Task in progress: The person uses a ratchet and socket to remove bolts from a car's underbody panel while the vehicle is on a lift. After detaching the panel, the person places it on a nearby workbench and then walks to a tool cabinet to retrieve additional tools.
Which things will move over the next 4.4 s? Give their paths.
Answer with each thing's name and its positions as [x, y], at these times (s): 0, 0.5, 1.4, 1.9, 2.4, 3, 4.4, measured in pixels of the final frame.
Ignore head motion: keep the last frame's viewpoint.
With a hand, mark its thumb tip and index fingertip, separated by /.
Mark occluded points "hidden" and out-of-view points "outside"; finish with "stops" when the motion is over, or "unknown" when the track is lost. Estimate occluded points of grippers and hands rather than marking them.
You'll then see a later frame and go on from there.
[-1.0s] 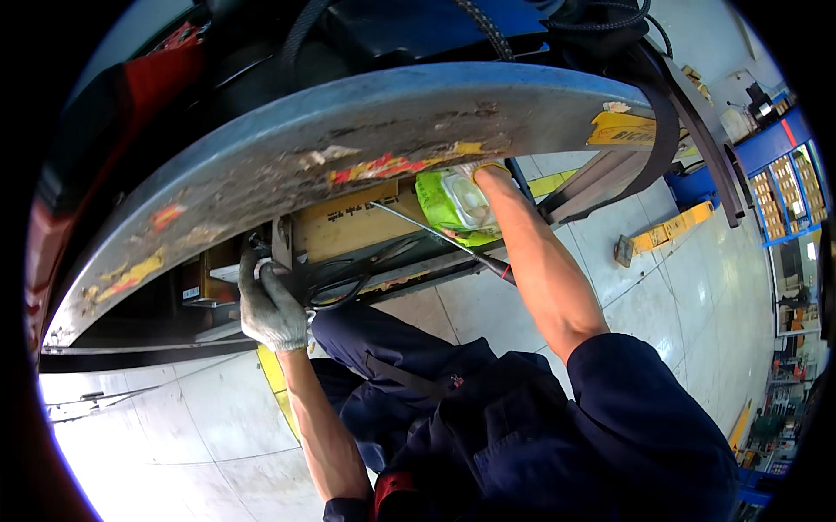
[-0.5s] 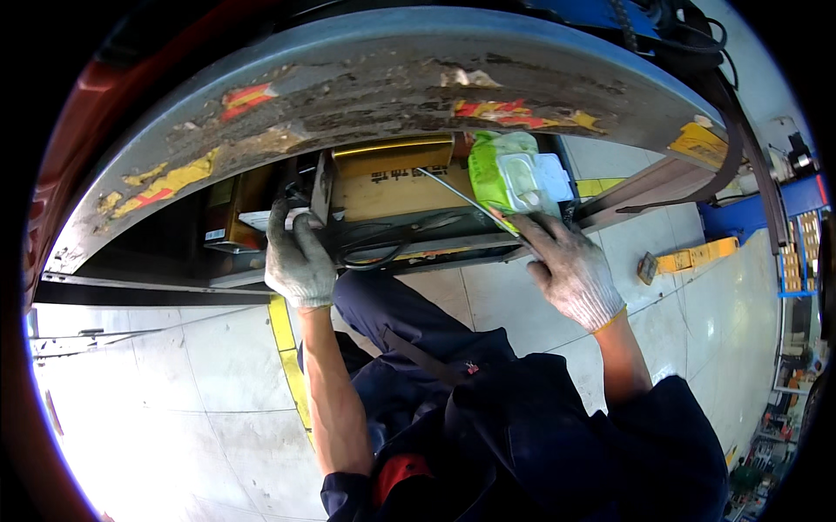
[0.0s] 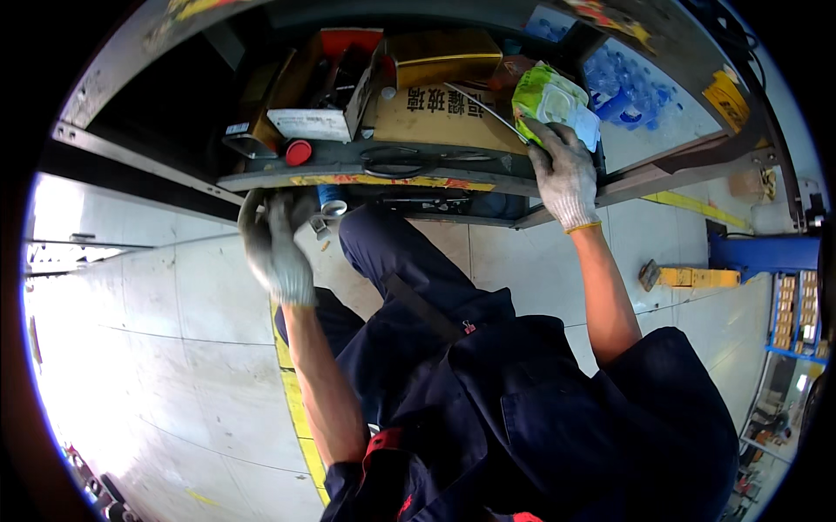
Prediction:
small dark metal socket tool: [290, 209] [308, 402] outside outside outside outside outside
left hand: [276, 204]/[265, 188] [321, 411]/[303, 391] outside outside outside outside outside
right hand: [540, 150]/[531, 119] [514, 158]/[515, 144] outside outside outside outside outside

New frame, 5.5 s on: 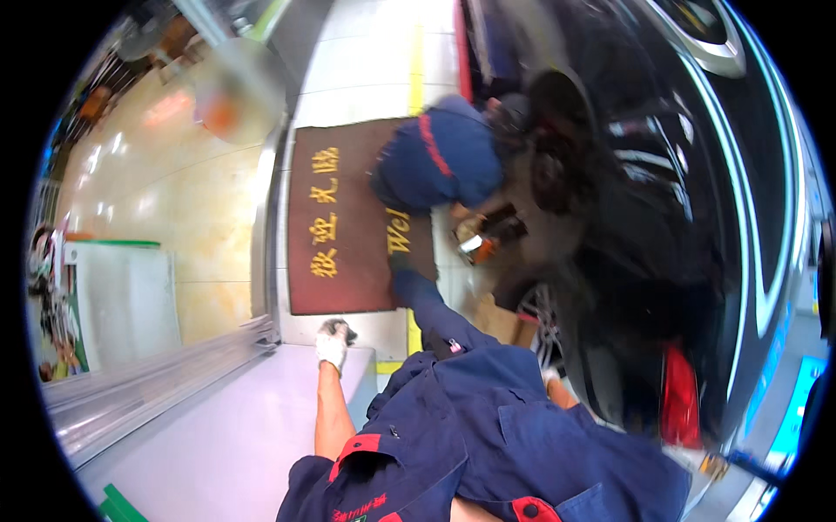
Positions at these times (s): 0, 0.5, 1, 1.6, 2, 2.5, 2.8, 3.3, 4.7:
small dark metal socket tool: [340, 329] [297, 335] [152, 193] [107, 164] [77, 166] hidden hidden hidden hidden
left hand: [344, 323]/[346, 321] [287, 326]/[297, 331] [153, 185]/[157, 191] [106, 159]/[110, 163] [77, 161]/[80, 163] [96, 175]/[99, 175] [73, 179]/[75, 179] [56, 198]/[58, 197] unknown
right hand: [531, 382]/[532, 381] [411, 117]/[414, 118] [290, 97]/[293, 101] [140, 87]/[145, 88] [146, 75]/[149, 76] [73, 121]/[74, 121] [72, 128]/[74, 129] unknown

